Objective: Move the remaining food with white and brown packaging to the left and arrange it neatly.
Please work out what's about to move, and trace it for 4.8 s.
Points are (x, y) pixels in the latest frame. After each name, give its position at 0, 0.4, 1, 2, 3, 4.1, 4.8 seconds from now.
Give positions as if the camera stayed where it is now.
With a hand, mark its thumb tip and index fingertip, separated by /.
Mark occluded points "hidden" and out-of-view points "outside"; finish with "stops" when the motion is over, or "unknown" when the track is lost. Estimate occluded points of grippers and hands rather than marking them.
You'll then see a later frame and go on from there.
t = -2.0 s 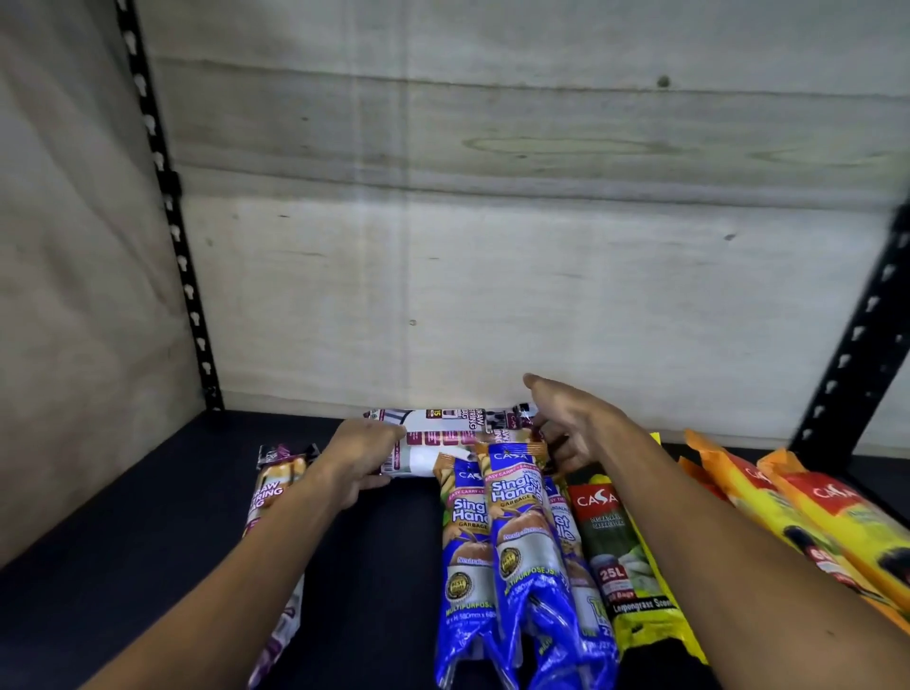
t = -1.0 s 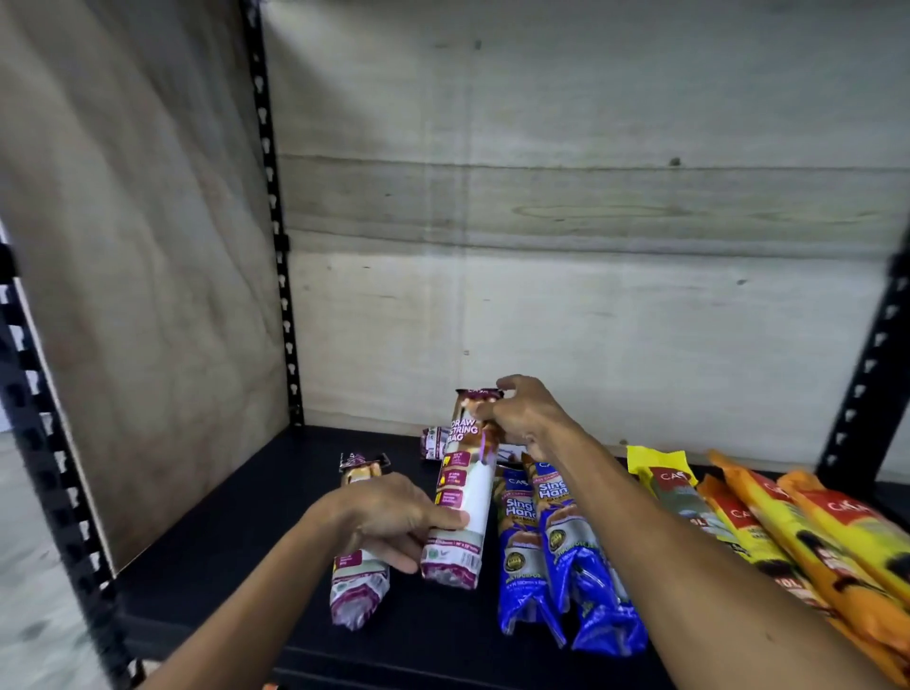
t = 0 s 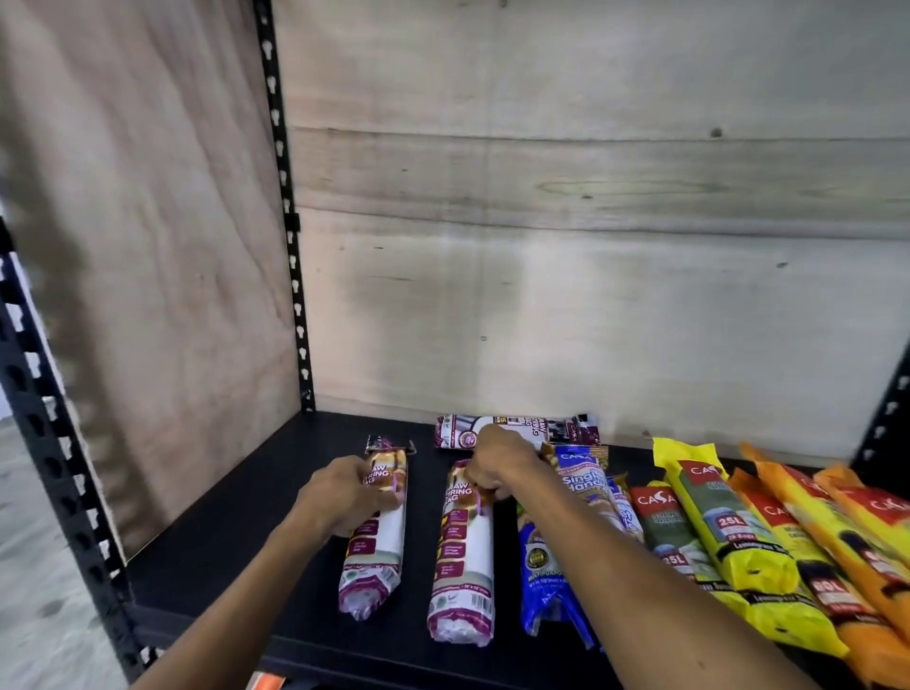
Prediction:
white and maroon drawstring bag roll: (375, 529) (375, 525) (375, 518) (375, 518) (373, 523) (396, 526) (403, 524)
white and maroon drawstring bag roll: (515, 430) (515, 430) (505, 422) (489, 379) (422, 499) (443, 514) (456, 507)
left hand: (405, 497)/(376, 479) (404, 496)/(384, 469) (457, 414)/(430, 409) (453, 391)/(428, 400) (381, 495)/(385, 483) (393, 492)/(402, 481) (371, 505)/(369, 475)
right hand: (466, 470)/(480, 461) (454, 480)/(474, 465) (537, 418)/(564, 428) (539, 359)/(546, 373) (438, 455)/(447, 431) (414, 465)/(483, 451) (446, 418)/(440, 449)

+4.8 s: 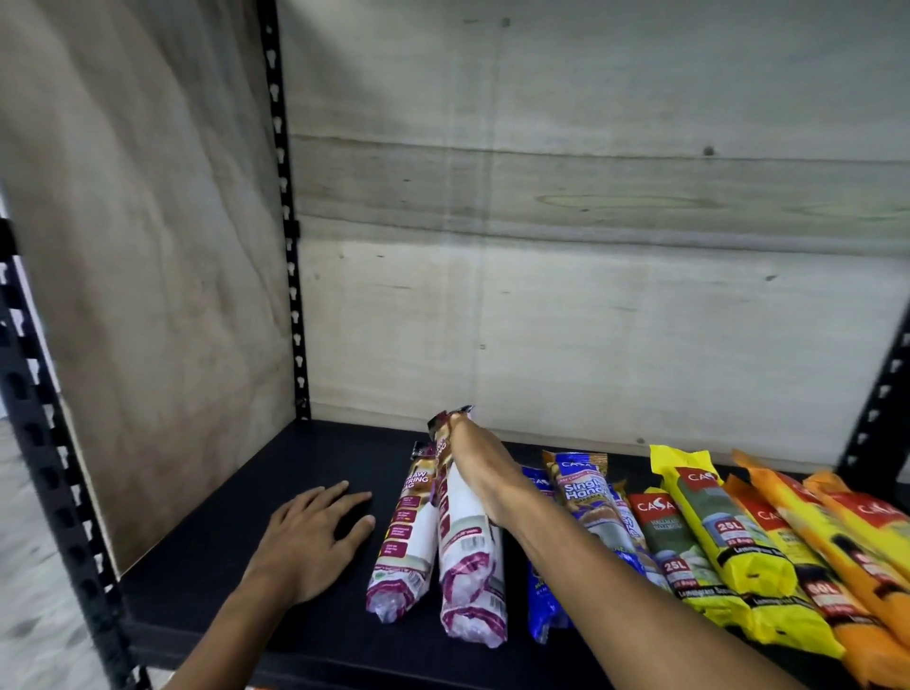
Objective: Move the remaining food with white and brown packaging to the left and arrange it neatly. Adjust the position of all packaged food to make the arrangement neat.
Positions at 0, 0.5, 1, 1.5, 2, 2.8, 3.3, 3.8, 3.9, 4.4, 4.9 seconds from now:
white and maroon drawstring bag roll: (408, 534) (408, 534) (396, 536) (400, 534) (395, 535) (400, 511) stops
white and maroon drawstring bag roll: (488, 576) (488, 576) (484, 566) (477, 563) (473, 560) (486, 544) stops
white and maroon drawstring bag roll: (464, 515) (452, 529) (438, 526) (443, 529) (441, 523) (444, 514) stops
bunch of blue bag rolls: (590, 534) (590, 534) (590, 534) (590, 534) (590, 534) (590, 549) (569, 544) (572, 537) stops
left hand: (372, 514)/(369, 484) (373, 513)/(369, 484) (414, 505)/(417, 489) (423, 501)/(421, 492) (443, 506)/(431, 485) (565, 492)/(550, 493) (565, 487)/(569, 515) (646, 445)/(624, 424) (697, 474)/(700, 488) (696, 533)/(719, 545) (687, 549)/(667, 520)
right hand: (449, 426)/(442, 457) (442, 460)/(455, 481) (437, 481)/(459, 493) (441, 487)/(460, 502) (441, 482)/(454, 500) (601, 488)/(613, 523) (573, 485)/(591, 520) (707, 448)/(719, 489) (718, 477)/(725, 511) (718, 502)/(741, 525) (719, 500)/(743, 512)

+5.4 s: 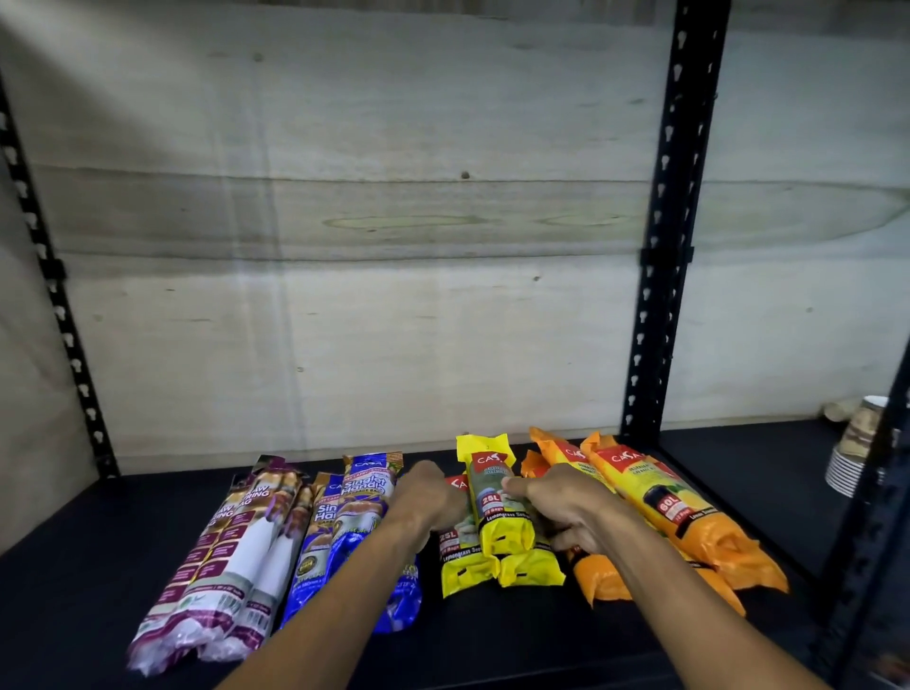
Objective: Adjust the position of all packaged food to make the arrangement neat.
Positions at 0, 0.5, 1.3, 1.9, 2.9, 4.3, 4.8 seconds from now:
bunch of orange bag rolls: (640, 515) (627, 525) (626, 530) (622, 525) (625, 524) (628, 519) (633, 514)
left hand: (454, 503)/(445, 489) (603, 470)/(580, 486) (626, 521)/(582, 485) (622, 508)/(587, 460) (619, 507)/(596, 508) (604, 481)/(570, 465) (606, 472)/(589, 472)
right hand: (497, 478)/(521, 489) (624, 468)/(654, 484) (645, 497)/(667, 469) (720, 630)/(656, 479) (656, 485)/(665, 504) (644, 480)/(652, 491) (638, 457)/(642, 459)

